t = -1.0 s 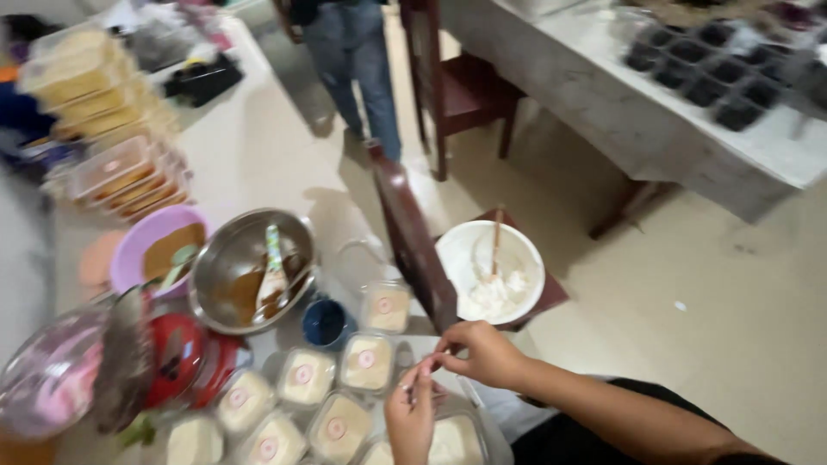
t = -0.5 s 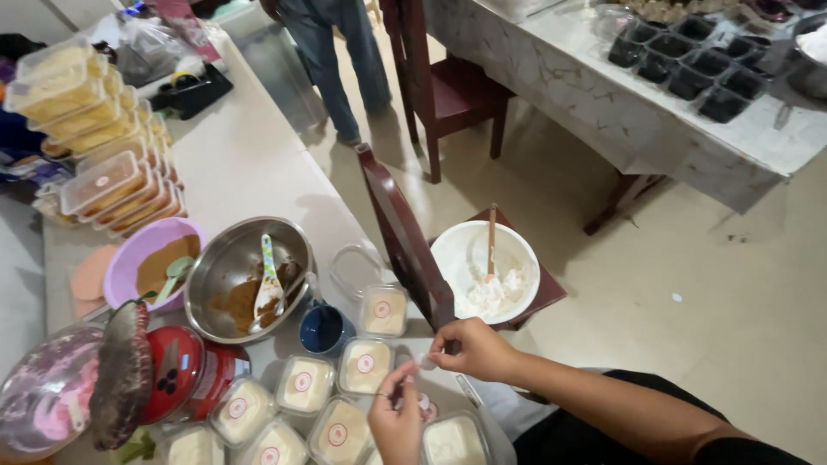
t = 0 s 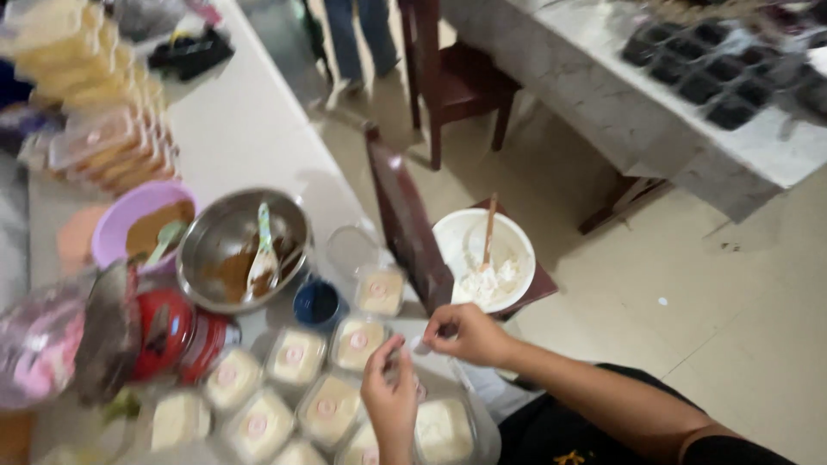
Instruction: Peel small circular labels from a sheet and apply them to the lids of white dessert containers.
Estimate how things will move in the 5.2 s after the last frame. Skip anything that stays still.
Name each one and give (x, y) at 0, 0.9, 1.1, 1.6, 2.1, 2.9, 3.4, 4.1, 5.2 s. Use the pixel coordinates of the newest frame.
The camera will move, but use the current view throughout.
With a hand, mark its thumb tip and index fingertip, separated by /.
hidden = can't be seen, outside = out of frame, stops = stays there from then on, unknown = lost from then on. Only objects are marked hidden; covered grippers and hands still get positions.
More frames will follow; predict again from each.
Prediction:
round red-and-white label: (420, 345) (410, 358) (411, 360) (412, 365) (414, 370) (407, 362) (411, 356) (402, 353) (399, 358)
white label backing paper: (420, 345) (411, 360) (412, 362) (412, 367) (415, 373) (407, 362) (411, 356) (402, 353) (399, 358)
left hand: (403, 351)/(396, 337) (404, 361)/(402, 352) (403, 362)/(403, 354) (404, 365)/(402, 358) (405, 371)/(403, 365) (403, 363)/(397, 354) (402, 362)/(401, 356) (397, 364)/(395, 355) (398, 367)/(395, 360)
right hand: (429, 342)/(431, 340) (421, 353)/(421, 357) (422, 353)/(422, 359) (423, 357)/(421, 361) (422, 362)/(424, 367) (413, 361)/(404, 352) (418, 344)/(412, 343) (411, 357)/(402, 347) (412, 366)/(396, 357)

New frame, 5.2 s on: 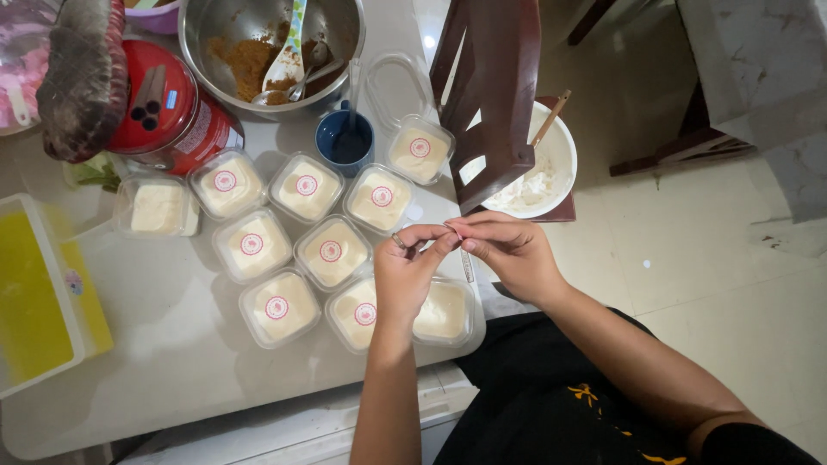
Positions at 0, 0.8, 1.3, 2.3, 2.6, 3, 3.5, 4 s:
round red-and-white label: (455, 232) (457, 231) (457, 232) (451, 230) (450, 229) (454, 230) (451, 312) (437, 303)
white label backing paper: (455, 232) (457, 231) (457, 232) (451, 230) (450, 229) (452, 229) (297, 215) (313, 211)
left hand: (449, 241)/(447, 233) (452, 241)/(450, 231) (452, 242)/(449, 232) (454, 242)/(451, 235) (456, 242)/(453, 237) (456, 242)/(453, 238) (301, 231)/(301, 228) (316, 224)/(317, 222)
right hand: (466, 247)/(453, 231) (467, 243)/(455, 226) (466, 243)/(455, 227) (460, 247)/(451, 224) (458, 242)/(452, 227) (465, 239)/(470, 228) (465, 313)/(462, 307) (454, 313)/(445, 307)

